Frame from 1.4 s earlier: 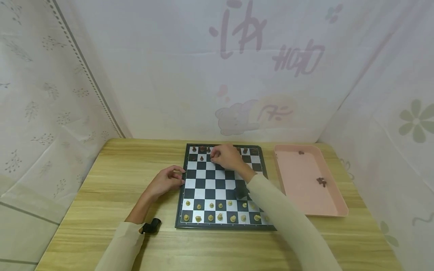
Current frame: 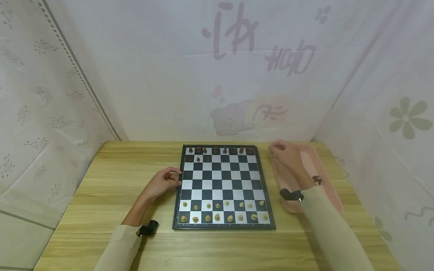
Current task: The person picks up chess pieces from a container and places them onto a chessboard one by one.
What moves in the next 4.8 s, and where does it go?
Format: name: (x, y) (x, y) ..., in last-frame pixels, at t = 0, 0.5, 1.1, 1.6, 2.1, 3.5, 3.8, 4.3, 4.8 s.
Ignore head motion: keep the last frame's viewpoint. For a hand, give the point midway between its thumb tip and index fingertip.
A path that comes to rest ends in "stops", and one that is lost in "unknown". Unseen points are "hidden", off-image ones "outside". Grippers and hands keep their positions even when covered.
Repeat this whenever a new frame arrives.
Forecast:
dark brown chess pawn: (273, 154) (273, 154) (273, 155) (278, 154) (279, 154) (247, 149) (235, 150) (222, 154) (217, 158)
right hand: (278, 147) (281, 151) (281, 154) (288, 153) (288, 156) (255, 150) (242, 151) (228, 156) (224, 159)

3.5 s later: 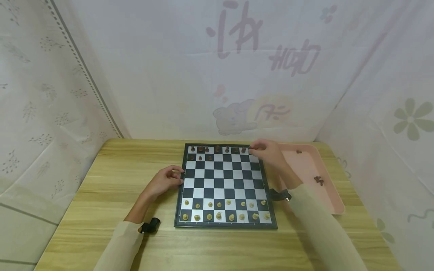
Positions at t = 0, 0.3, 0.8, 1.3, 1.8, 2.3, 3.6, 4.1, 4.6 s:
dark brown chess pawn: (250, 148) (237, 149) (224, 154) (219, 157) stops
right hand: (257, 149) (244, 150) (230, 156) (226, 158) (227, 158) (245, 150) (309, 150) stops

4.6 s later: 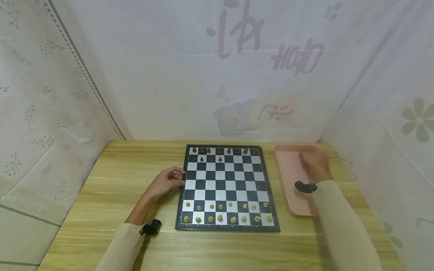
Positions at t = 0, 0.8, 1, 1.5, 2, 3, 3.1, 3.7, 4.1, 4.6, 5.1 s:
dark brown chess pawn: (300, 154) (300, 153) (299, 153) (293, 150) (278, 147) (238, 151) (236, 153) (231, 157) stops
right hand: (313, 153) (311, 153) (310, 153) (302, 150) (287, 148) (246, 152) (244, 154) (240, 158) (239, 159) (248, 156) (282, 159)

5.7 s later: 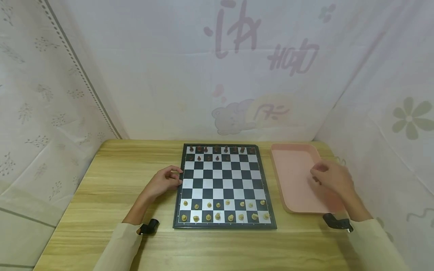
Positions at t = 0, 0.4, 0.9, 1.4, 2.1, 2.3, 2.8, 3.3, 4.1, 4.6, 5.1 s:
dark brown chess pawn: (316, 179) (315, 179) (313, 177) (303, 173) (291, 169) (289, 164) (274, 155) (258, 152) (239, 155) (236, 157) (236, 158)
right hand: (321, 170) (326, 175) (323, 178) (313, 172) (300, 167) (298, 163) (282, 154) (266, 153) (247, 156) (244, 158) (244, 159)

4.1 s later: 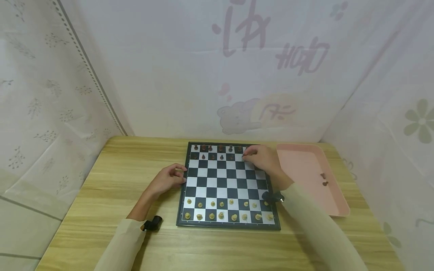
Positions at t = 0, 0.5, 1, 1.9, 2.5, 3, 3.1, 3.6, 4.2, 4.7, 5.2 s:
dark brown chess pawn: (325, 184) (325, 184) (325, 184) (325, 184) (325, 184) (325, 184) (325, 184) (325, 182) (321, 175) (308, 168) (294, 159)
right hand: (252, 156) (249, 158) (249, 158) (280, 159) (319, 169) (336, 178) (336, 179) (335, 183) (331, 174) (317, 169) (302, 158)

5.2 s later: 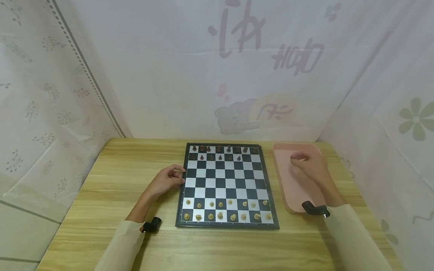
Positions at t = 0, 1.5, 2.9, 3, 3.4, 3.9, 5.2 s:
dark brown chess pawn: (292, 158) (252, 154) (247, 158) stops
right hand: (300, 157) (260, 154) (269, 155) (274, 155) (299, 159) (324, 162) (330, 172)

